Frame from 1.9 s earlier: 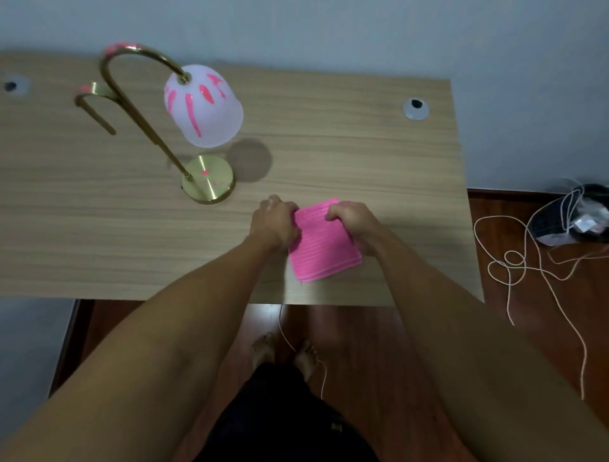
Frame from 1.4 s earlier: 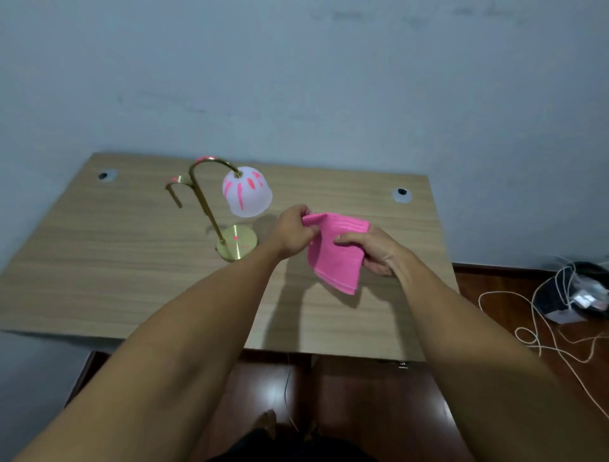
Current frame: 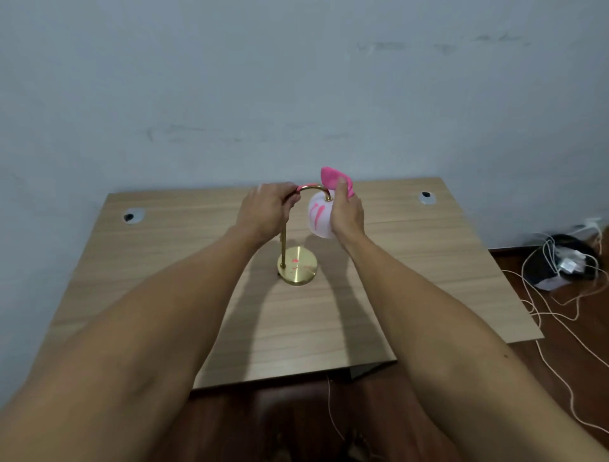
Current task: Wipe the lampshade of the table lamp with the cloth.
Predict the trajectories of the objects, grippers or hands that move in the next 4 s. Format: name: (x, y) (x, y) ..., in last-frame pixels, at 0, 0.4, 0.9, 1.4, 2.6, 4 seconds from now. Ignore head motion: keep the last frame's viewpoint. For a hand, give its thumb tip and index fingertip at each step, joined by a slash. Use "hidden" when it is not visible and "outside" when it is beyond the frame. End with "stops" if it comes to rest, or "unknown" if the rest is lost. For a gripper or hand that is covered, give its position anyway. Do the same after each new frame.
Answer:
pink cloth: (337, 182) (340, 208) (338, 183) (334, 186) (351, 204) (328, 221)
right hand: (344, 178)/(332, 192) (319, 223)/(342, 201) (338, 184)/(336, 190) (337, 188)/(329, 187) (353, 199)/(346, 196) (300, 229)/(313, 205)

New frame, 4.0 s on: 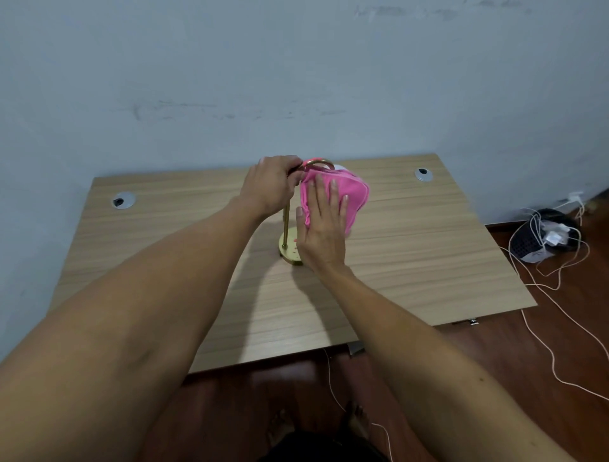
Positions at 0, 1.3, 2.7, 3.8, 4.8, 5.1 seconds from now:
pink cloth: (336, 197) (341, 210) (395, 247) (348, 168) (355, 198) (347, 199)
right hand: (306, 207)/(318, 182) (331, 239)/(322, 210) (396, 213)/(393, 227) (349, 170)/(336, 158) (358, 188)/(362, 170) (325, 210)/(345, 192)

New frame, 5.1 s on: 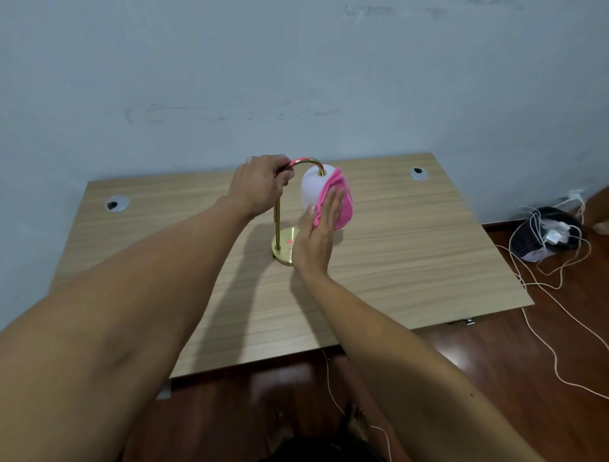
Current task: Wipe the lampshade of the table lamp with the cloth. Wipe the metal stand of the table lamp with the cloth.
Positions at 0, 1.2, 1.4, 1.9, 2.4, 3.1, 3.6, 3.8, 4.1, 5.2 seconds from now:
pink cloth: (336, 198) (319, 169) (304, 174) (304, 179) (309, 179) (307, 186) (284, 229) (285, 205) (284, 186) (278, 206)
left hand: (287, 170)/(287, 177) (258, 221)/(243, 204) (255, 210)/(250, 212) (253, 210)/(249, 214) stops
right hand: (314, 209)/(334, 191) (297, 157)/(303, 141) (270, 188)/(270, 161) (280, 199)/(279, 166) (286, 195)/(292, 163) (277, 202)/(288, 170) (302, 203)/(293, 206) (316, 180)/(299, 187) (298, 168)/(281, 185) (278, 178)/(275, 199)

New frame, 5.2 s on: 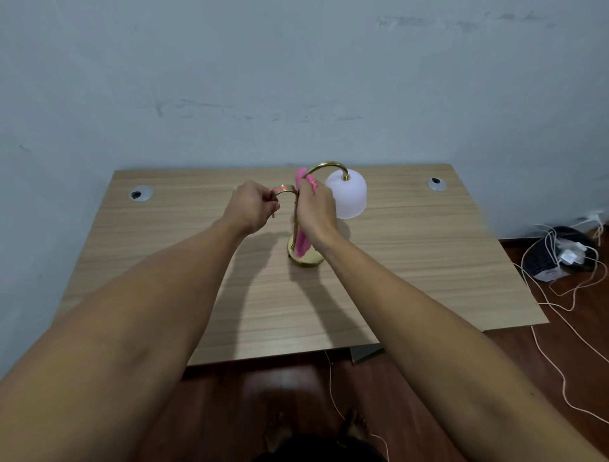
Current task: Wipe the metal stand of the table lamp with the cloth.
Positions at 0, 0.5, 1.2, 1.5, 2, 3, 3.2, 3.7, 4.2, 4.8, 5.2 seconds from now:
pink cloth: (304, 205) (304, 194) (373, 150) (330, 172) (308, 180) (298, 191) (296, 195) (296, 194) (290, 197) (319, 244) (288, 199)
left hand: (274, 205)/(273, 211) (273, 205)/(273, 210) (275, 205)/(275, 211) (274, 204)/(274, 209) (272, 209)/(274, 213) (268, 213)/(273, 216) (264, 213)/(272, 215) (269, 212)/(272, 215) (267, 215)/(272, 214) (278, 209)/(273, 212) (263, 212)/(273, 215)
right hand: (305, 178)/(301, 199) (308, 179)/(296, 191) (377, 142)/(362, 144) (305, 182)/(309, 158) (277, 195)/(278, 166) (283, 210)/(283, 184) (274, 220)/(273, 193) (285, 217)/(285, 192) (281, 215)/(276, 194) (340, 215)/(327, 222) (274, 216)/(269, 195)

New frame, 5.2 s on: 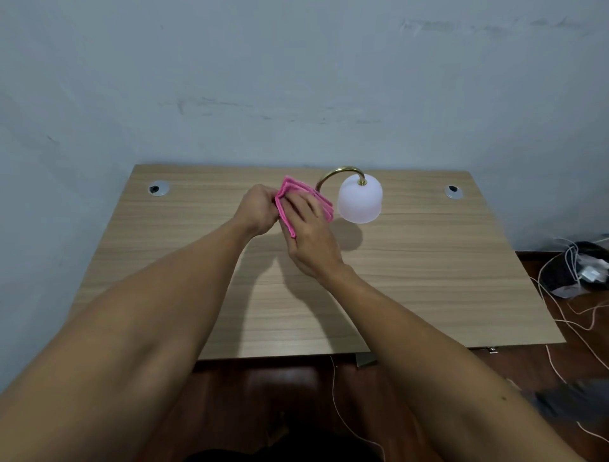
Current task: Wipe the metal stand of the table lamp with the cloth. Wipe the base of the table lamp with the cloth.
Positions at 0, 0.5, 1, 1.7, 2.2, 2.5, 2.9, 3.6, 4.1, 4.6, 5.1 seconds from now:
pink cloth: (304, 202) (296, 229) (299, 205) (354, 259) (339, 241) (334, 253) (333, 251) (342, 246) (335, 240) (339, 247) (345, 242)
left hand: (278, 213)/(288, 217) (289, 213)/(288, 213) (287, 210)/(288, 210) (303, 238)/(290, 230) (318, 222)/(317, 229) stops
right hand: (288, 219)/(285, 197) (318, 202)/(308, 199) (294, 200)/(284, 200) (368, 237)/(356, 243) (319, 237)/(317, 230) (308, 273)/(314, 246) (301, 271)/(315, 241) (324, 258)/(324, 237) (315, 252)/(310, 236) (322, 264)/(319, 244) (326, 250)/(326, 230)

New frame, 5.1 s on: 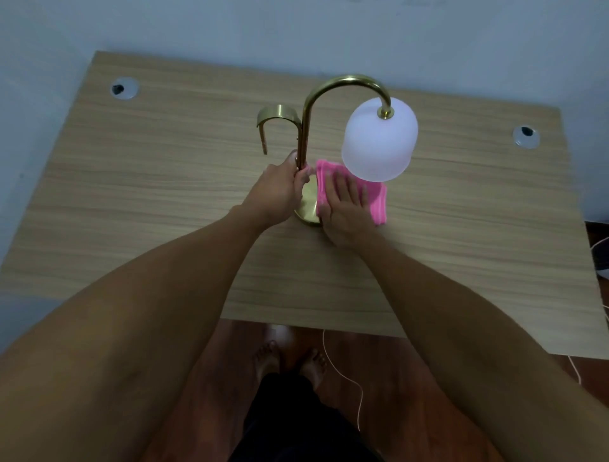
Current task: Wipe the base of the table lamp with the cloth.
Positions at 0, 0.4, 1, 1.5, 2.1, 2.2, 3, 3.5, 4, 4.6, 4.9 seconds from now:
pink cloth: (352, 193) (356, 197) (330, 218) (343, 186) (333, 172) (342, 181) (336, 221) (341, 219) (310, 206) (315, 225) (349, 201)
right hand: (325, 200)/(331, 173) (330, 205)/(336, 178) (301, 238)/(297, 211) (318, 194)/(316, 165) (339, 179)/(329, 170) (314, 187)/(300, 179) (318, 245)/(311, 223) (322, 224)/(336, 198) (295, 222)/(302, 200) (296, 226)/(302, 223) (363, 204)/(355, 196)

